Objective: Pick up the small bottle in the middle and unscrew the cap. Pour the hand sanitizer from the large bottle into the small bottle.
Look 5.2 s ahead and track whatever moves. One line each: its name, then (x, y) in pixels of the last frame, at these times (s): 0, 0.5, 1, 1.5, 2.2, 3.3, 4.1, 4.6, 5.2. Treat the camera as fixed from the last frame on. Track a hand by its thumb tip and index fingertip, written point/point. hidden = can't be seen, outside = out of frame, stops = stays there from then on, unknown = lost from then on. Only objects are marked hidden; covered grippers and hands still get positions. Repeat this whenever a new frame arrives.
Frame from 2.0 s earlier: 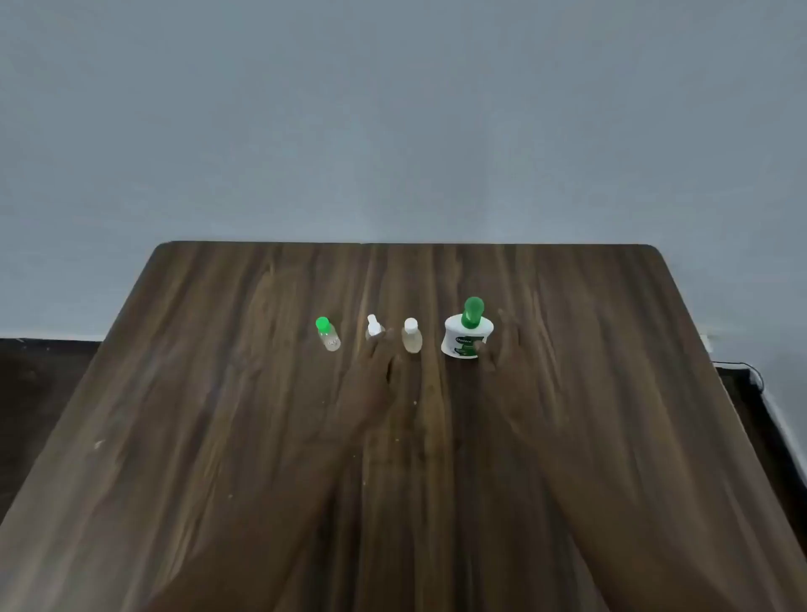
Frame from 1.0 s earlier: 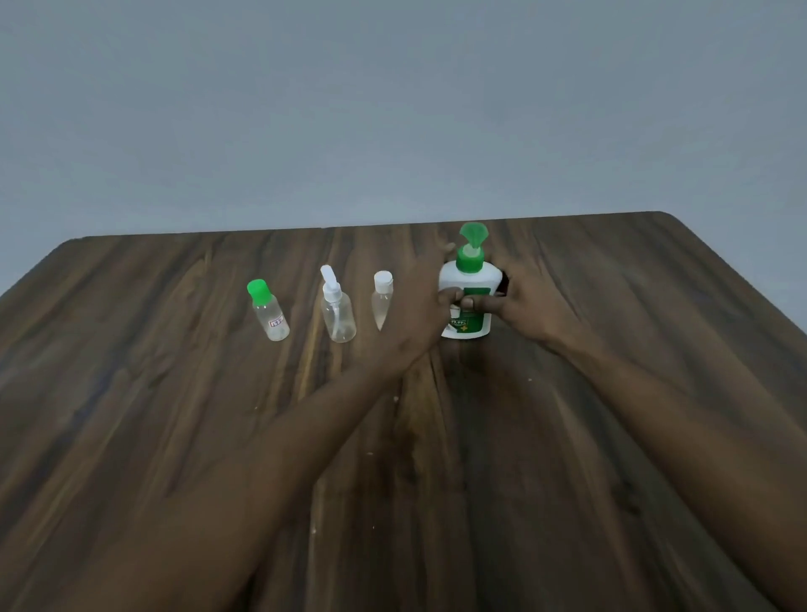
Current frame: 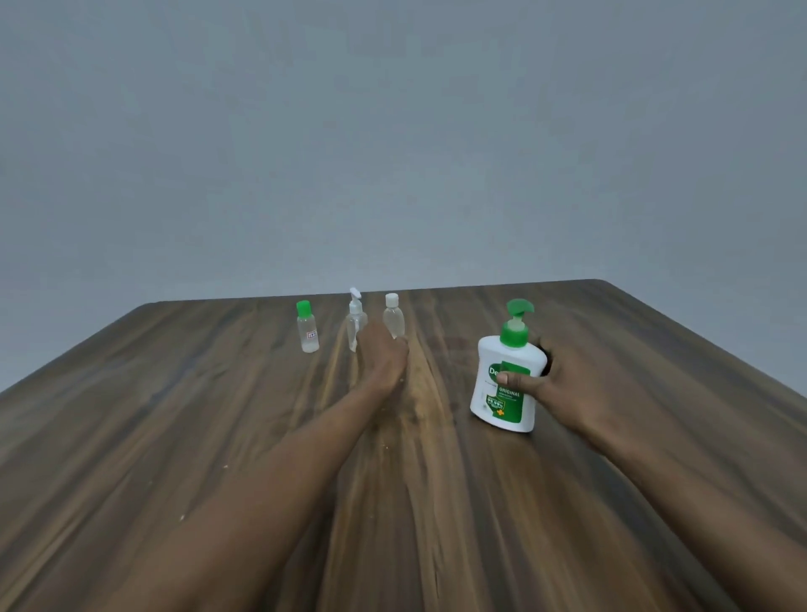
small clear oval bottle: (393, 322) (399, 316) (393, 367) (395, 405) stops
white screw cap: (392, 300) (396, 300) (391, 333) (392, 371) (390, 370) (386, 362) (430, 382) (416, 405) (417, 412)
left hand: (394, 333)/(388, 339) (399, 322)/(397, 320) (418, 370)/(394, 357) (409, 416)/(401, 389) (400, 422)/(403, 397) (405, 423)/(402, 402) (405, 423)/(402, 400) (404, 423)/(401, 395) (406, 425)/(401, 404)
right hand: (498, 377)/(504, 353) (494, 383)/(497, 360) (490, 379)/(495, 353) (442, 357)/(451, 346) (384, 379)/(401, 373) (392, 369)/(390, 373) (426, 393)/(424, 381) (428, 397)/(430, 404) (486, 370)/(503, 317)

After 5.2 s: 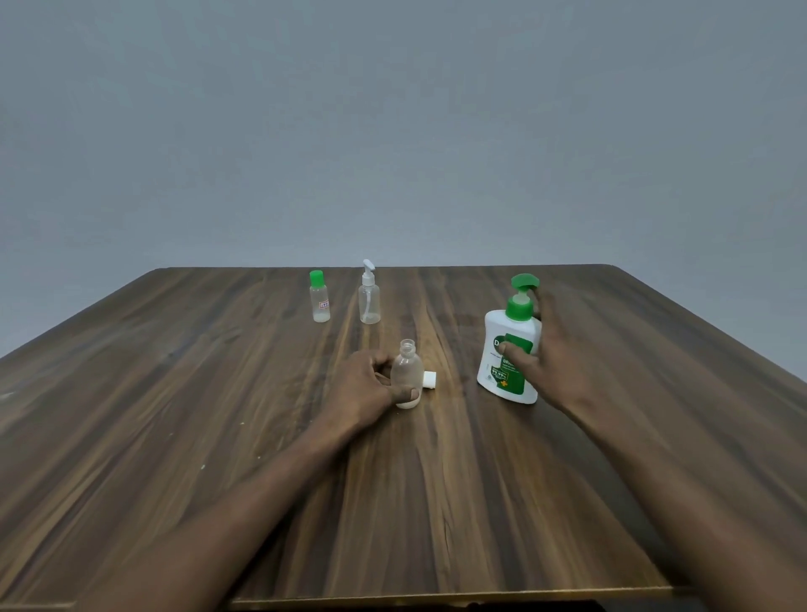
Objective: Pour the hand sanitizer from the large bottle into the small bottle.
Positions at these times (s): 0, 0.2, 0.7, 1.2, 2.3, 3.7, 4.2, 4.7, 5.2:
small clear oval bottle: (407, 376) (407, 378) (418, 339) (451, 314) (462, 299) (463, 312) (463, 318) (463, 315) (467, 313)
left hand: (417, 393)/(413, 373) (423, 392)/(416, 375) (431, 351)/(422, 342) (466, 307)/(457, 311) (463, 315)/(462, 287) (464, 318)/(469, 295) (462, 323)/(468, 300) (466, 318)/(470, 297) (471, 318)/(477, 295)
right hand: (499, 344)/(519, 292) (496, 348)/(539, 288) (493, 336)/(530, 273) (481, 328)/(511, 273) (487, 329)/(527, 272) (486, 329)/(524, 271) (488, 324)/(517, 283) (486, 327)/(521, 277) (483, 327)/(524, 273)

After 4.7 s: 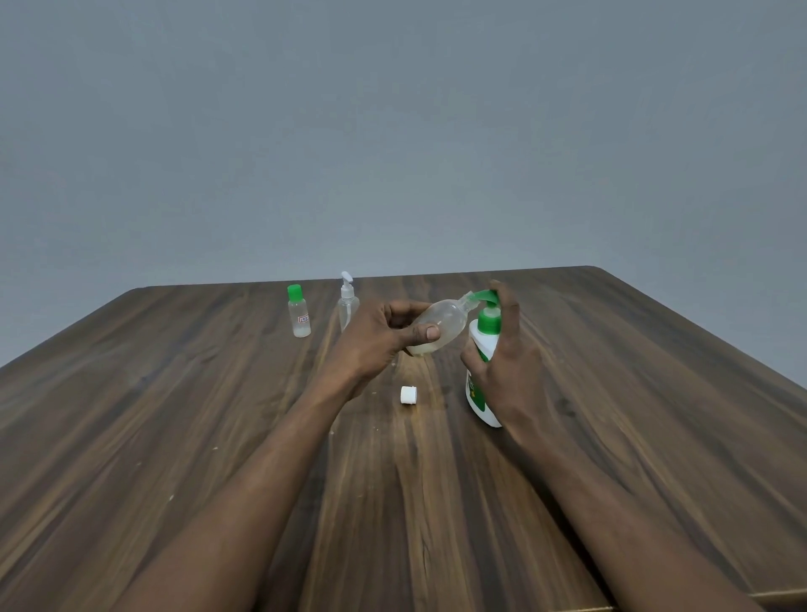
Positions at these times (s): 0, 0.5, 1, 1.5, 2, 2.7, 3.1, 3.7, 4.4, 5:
large white and green pump bottle: (485, 365) (487, 365) (485, 366) (484, 365) (485, 365) (485, 365) (483, 367) (484, 367) (461, 361) (460, 362)
small clear oval bottle: (438, 326) (440, 324) (438, 327) (438, 328) (435, 327) (437, 329) (439, 335) (439, 333) (417, 324) (411, 325)
left hand: (440, 329)/(444, 307) (445, 329)/(450, 305) (440, 331)/(442, 309) (439, 332)/(439, 309) (435, 328)/(434, 309) (435, 333)/(435, 313) (439, 336)/(435, 319) (440, 338)/(434, 316) (422, 332)/(414, 309) (417, 329)/(412, 307)
right hand: (464, 336)/(495, 285) (461, 336)/(498, 281) (463, 333)/(495, 286) (464, 336)/(493, 290) (462, 334)/(492, 283) (461, 334)/(494, 282) (461, 331)/(488, 288) (462, 331)/(488, 292) (435, 328)/(470, 284) (433, 327)/(466, 282)

